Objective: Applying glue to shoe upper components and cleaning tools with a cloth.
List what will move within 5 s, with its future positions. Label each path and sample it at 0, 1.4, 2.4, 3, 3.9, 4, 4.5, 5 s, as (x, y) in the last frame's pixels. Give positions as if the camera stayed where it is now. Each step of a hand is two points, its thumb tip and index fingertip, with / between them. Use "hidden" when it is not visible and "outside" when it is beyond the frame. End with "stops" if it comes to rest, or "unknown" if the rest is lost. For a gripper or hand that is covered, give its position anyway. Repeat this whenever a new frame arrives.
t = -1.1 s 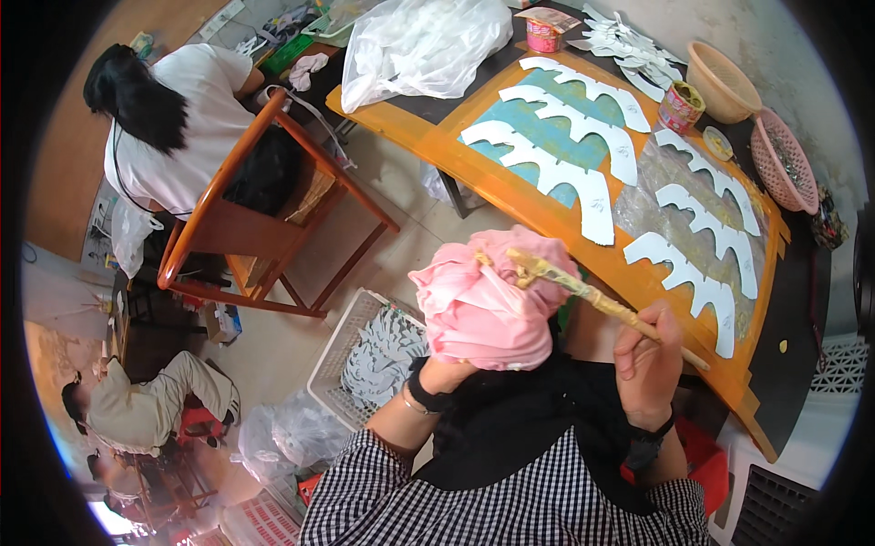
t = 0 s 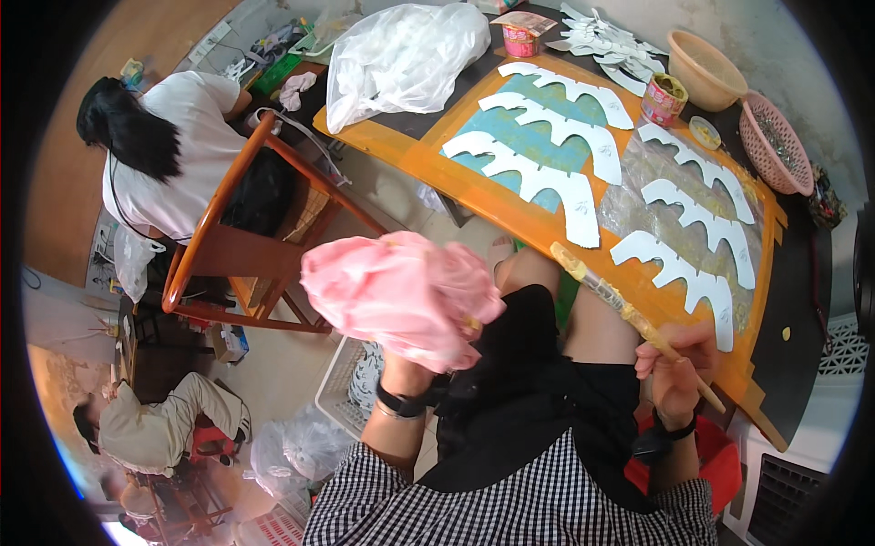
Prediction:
pink cloth: (401, 298) (495, 300) (528, 325) (474, 298) (537, 321) (525, 310) (505, 305) (522, 332)
wooden-handled glue brush: (637, 324) (595, 336) (589, 315) (650, 304) (603, 302) (603, 296) (592, 312) (595, 319)
left hand: (419, 308)/(430, 276) (494, 288)/(507, 259) (554, 330)/(578, 317) (509, 298)/(534, 278) (565, 324)/(570, 283) (545, 318)/(550, 282) (548, 288)/(557, 270) (568, 341)/(576, 317)
right hand: (685, 360)/(674, 334) (610, 384)/(605, 374) (628, 330)/(612, 322) (650, 354)/(666, 352) (600, 344)/(607, 338) (599, 344)/(600, 338) (601, 355)/(606, 343) (596, 354)/(605, 344)

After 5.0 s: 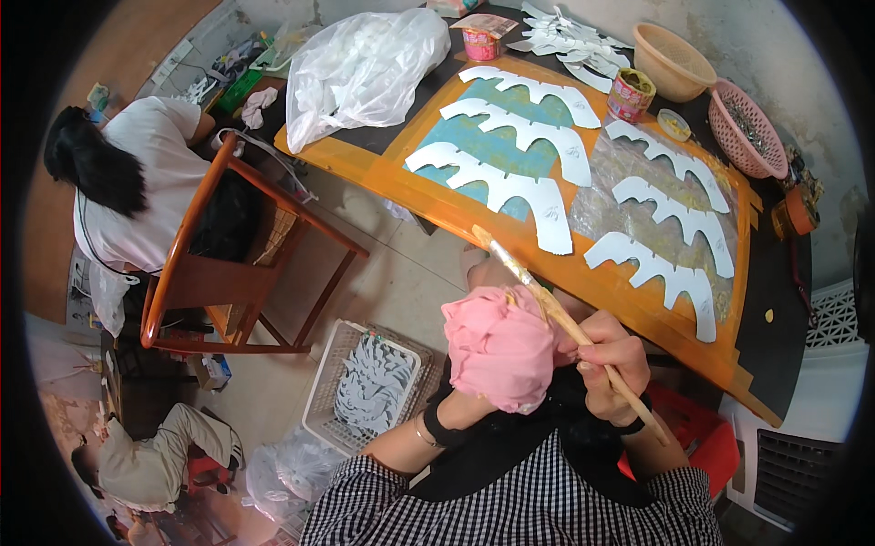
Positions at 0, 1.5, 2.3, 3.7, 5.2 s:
pink cloth: (499, 347) (379, 299) (468, 317) (678, 390) (797, 354)
wooden-handled glue brush: (573, 329) (638, 332) (669, 343) (743, 362) (777, 326)
left hand: (547, 352)/(553, 326) (376, 312)/(375, 274) (491, 336)/(494, 294) (671, 404)/(695, 368) (639, 415)/(654, 406)
right hand: (577, 364)/(585, 354) (707, 340)/(686, 345) (725, 353)/(705, 353) (695, 393)/(725, 375) (771, 332)/(777, 316)

